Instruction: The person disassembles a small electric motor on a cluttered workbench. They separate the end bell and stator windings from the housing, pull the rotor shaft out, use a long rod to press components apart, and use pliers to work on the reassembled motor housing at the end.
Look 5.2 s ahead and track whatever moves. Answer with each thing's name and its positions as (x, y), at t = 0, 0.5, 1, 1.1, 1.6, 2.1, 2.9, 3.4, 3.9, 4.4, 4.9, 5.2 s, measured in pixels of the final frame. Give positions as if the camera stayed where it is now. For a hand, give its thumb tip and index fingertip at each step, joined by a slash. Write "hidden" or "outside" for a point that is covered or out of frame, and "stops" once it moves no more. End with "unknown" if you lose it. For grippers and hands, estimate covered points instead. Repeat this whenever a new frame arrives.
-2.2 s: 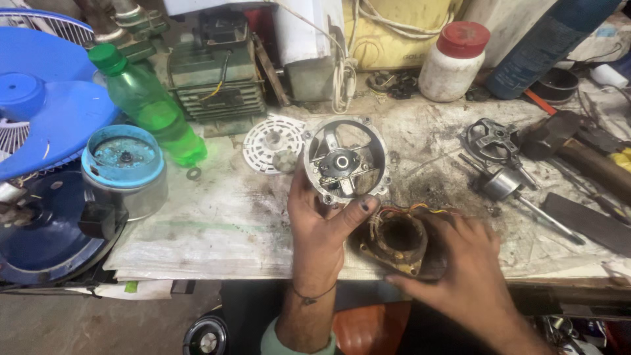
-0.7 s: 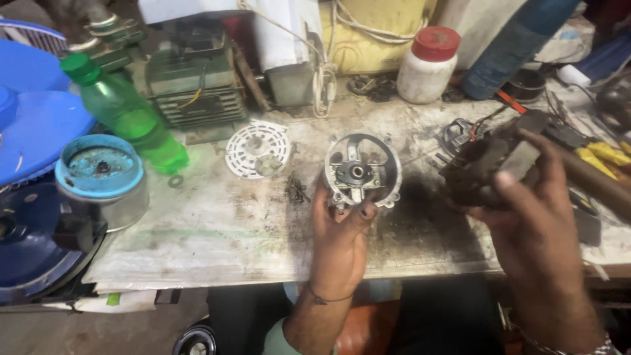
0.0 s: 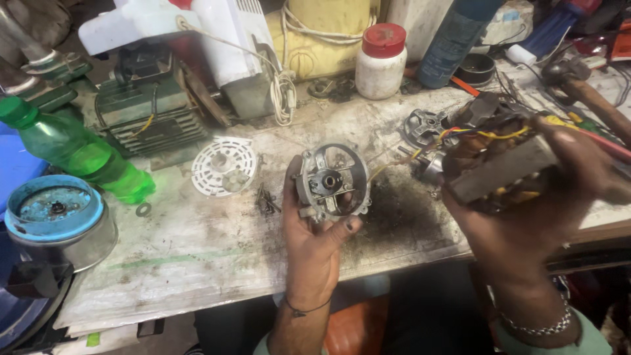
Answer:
silver motor end bell with gearbox: (333, 181) (352, 189) (363, 195) (363, 194) (353, 187) (359, 188) (358, 189) (358, 193) (362, 198) (364, 197) (361, 201) (366, 204)
motor stator with windings and wires: (503, 170) (526, 168) (543, 199) (537, 200) (472, 183) (436, 192) (428, 198) (431, 202) (424, 206) (425, 205) (418, 208) (417, 211)
left hand: (357, 220)/(303, 160) (349, 231)/(323, 160) (367, 251)/(331, 159) (367, 249)/(333, 158) (380, 236)/(326, 161) (377, 231)/(336, 163) (373, 227)/(332, 163) (381, 240)/(327, 163) (391, 248)/(333, 162) (390, 250)/(339, 165) (371, 232)/(343, 172) (375, 235)/(354, 174)
right hand: (450, 175)/(556, 146) (472, 178)/(590, 159) (461, 204)/(575, 191) (459, 209)/(572, 194) (438, 186)/(519, 165) (423, 207)/(468, 162) (417, 220)/(438, 178) (434, 215)/(443, 191) (426, 209)/(424, 204) (420, 211)/(424, 204) (426, 224)/(420, 190) (422, 235)/(413, 195)

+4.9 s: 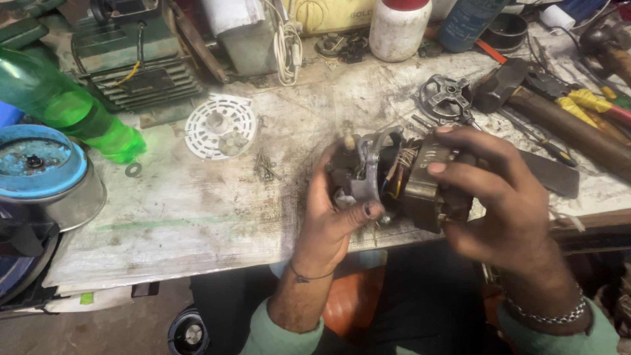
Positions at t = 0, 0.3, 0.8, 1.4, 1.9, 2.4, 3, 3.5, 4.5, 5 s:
silver motor end bell with gearbox: (367, 173) (373, 176) (380, 185) (373, 178) (376, 182) (384, 188) (387, 190) (388, 191) (378, 186) (382, 186)
motor stator with windings and wires: (429, 183) (427, 186) (427, 190) (446, 197) (432, 208) (436, 211) (441, 215) (441, 210) (433, 194) (435, 187)
left hand: (377, 205)/(349, 140) (381, 209)/(361, 143) (376, 195)/(369, 157) (359, 182)/(357, 152) (367, 192)/(364, 156) (382, 200)/(373, 162) (387, 206)/(370, 159) (395, 211)/(384, 168) (376, 191)/(366, 157) (384, 192)/(373, 161)
right hand: (434, 200)/(434, 163) (428, 212)/(426, 169) (436, 220)/(421, 183) (463, 222)/(458, 149) (451, 227)/(433, 180) (454, 235)/(441, 173) (462, 249)/(436, 178) (462, 235)/(442, 166) (445, 238)/(421, 183) (423, 236)/(441, 149)

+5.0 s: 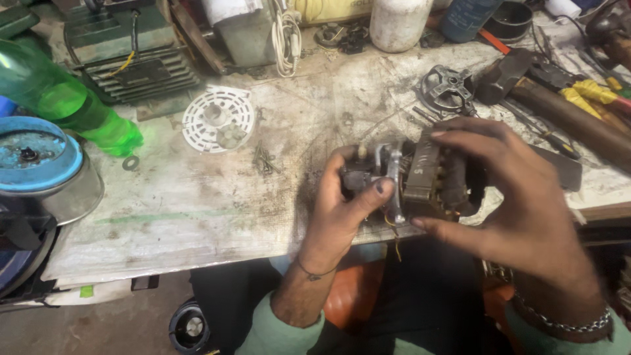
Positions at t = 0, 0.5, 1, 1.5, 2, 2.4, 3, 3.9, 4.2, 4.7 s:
left hand: (383, 185)/(373, 154) (379, 181)/(374, 154) (383, 184)/(369, 152) (386, 186)/(377, 158) (386, 185)/(386, 165) (387, 185)/(387, 163) (377, 178)/(380, 161) stops
right hand: (423, 229)/(442, 141) (427, 234)/(442, 139) (426, 231)/(445, 138) (435, 243)/(435, 148) (437, 242)/(435, 156) (439, 240)/(438, 151) (431, 235)/(437, 147) (432, 237)/(439, 147) (433, 237)/(439, 146) (435, 235)/(431, 145)

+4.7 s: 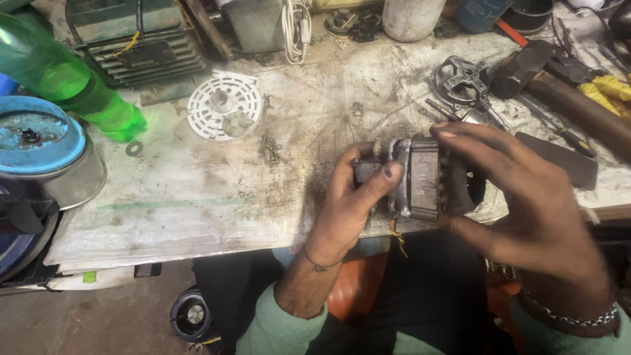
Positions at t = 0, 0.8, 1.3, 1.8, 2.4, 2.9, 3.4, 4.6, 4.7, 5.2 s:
silver motor end bell with gearbox: (392, 177) (383, 171) (384, 167) (387, 160) (391, 160) (382, 164) (383, 164) (412, 179) (414, 178) (412, 190)
motor stator with windings and wires: (439, 178) (424, 167) (424, 163) (431, 152) (437, 155) (431, 160) (432, 160) (437, 148) (433, 147) (421, 155)
left hand: (390, 171)/(387, 154) (385, 160)/(381, 151) (388, 160)/(376, 150) (398, 171)/(367, 138) (403, 178)/(369, 137) (412, 186)/(368, 140) (403, 178)/(368, 143) (409, 204)/(390, 134) (406, 199)/(388, 135) (420, 199)/(397, 139)
right hand: (443, 231)/(445, 138) (421, 222)/(429, 124) (386, 229)/(425, 114) (395, 210)/(436, 104) (403, 187)/(443, 111) (397, 203)/(437, 125) (399, 200)/(439, 123) (482, 141)/(446, 111) (474, 143)/(444, 117) (456, 171)/(440, 115)

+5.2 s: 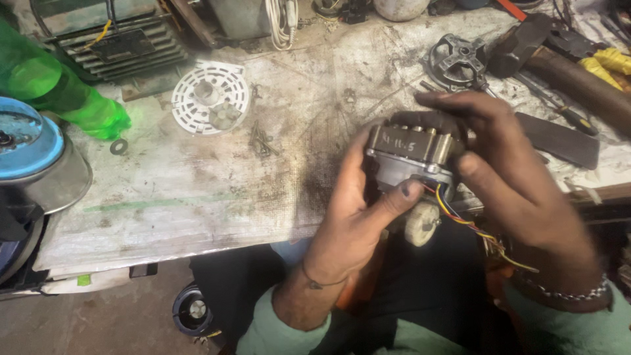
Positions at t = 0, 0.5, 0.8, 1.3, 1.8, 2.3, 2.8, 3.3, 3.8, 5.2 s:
silver motor end bell with gearbox: (408, 177) (387, 189) (387, 194) (385, 187) (381, 185) (379, 183) (380, 182) (378, 180) (372, 179) (368, 181)
motor stator with windings and wires: (417, 141) (397, 139) (394, 142) (396, 140) (389, 137) (386, 134) (386, 133) (385, 135) (378, 134) (370, 135)
left hand: (417, 187)/(391, 125) (409, 205)/(346, 121) (418, 216)/(335, 131) (410, 205)/(341, 132) (406, 204)/(333, 133) (406, 200)/(329, 132) (406, 199)/(337, 131) (404, 196)/(334, 134) (403, 191)/(328, 134) (397, 188)/(333, 138)
right hand: (453, 157)/(435, 98) (456, 249)/(450, 197) (443, 219)/(452, 186) (434, 213)/(445, 187) (426, 213)/(438, 191) (427, 198)/(437, 173) (424, 198)/(432, 180) (423, 200)/(437, 178) (421, 208)/(427, 181) (404, 158)/(411, 149)

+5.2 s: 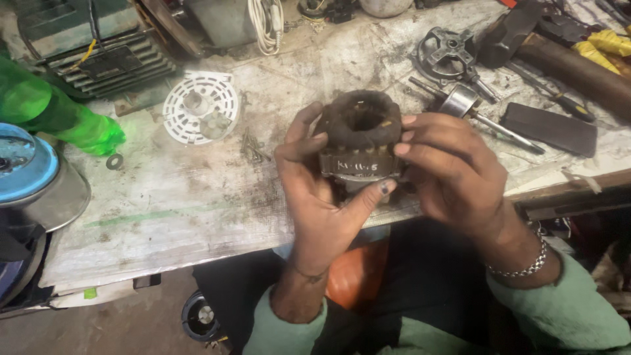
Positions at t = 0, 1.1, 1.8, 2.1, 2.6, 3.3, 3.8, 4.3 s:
silver motor end bell with gearbox: (360, 181) (350, 186) (349, 187) (347, 187) (347, 183) (354, 183) (359, 182) (358, 186)
motor stator with windings and wires: (360, 135) (345, 150) (345, 151) (343, 150) (342, 147) (348, 147) (353, 146) (354, 149)
yellow-handled pliers: (594, 43) (594, 43) (594, 43) (594, 43) (602, 45) (475, 173) (472, 155) (476, 156)
left hand: (389, 187)/(322, 141) (379, 180)/(329, 113) (373, 178)/(330, 111) (371, 180)/(331, 111) (370, 175)/(328, 108) (378, 174)/(331, 107) (384, 176)/(339, 106) (380, 176)/(339, 109)
right hand: (396, 157)/(400, 148) (553, 96)/(546, 84) (535, 66)/(538, 39) (527, 69)/(535, 40) (507, 173)/(502, 134) (520, 207)/(520, 154) (521, 191)/(489, 130) (530, 181)/(495, 133)

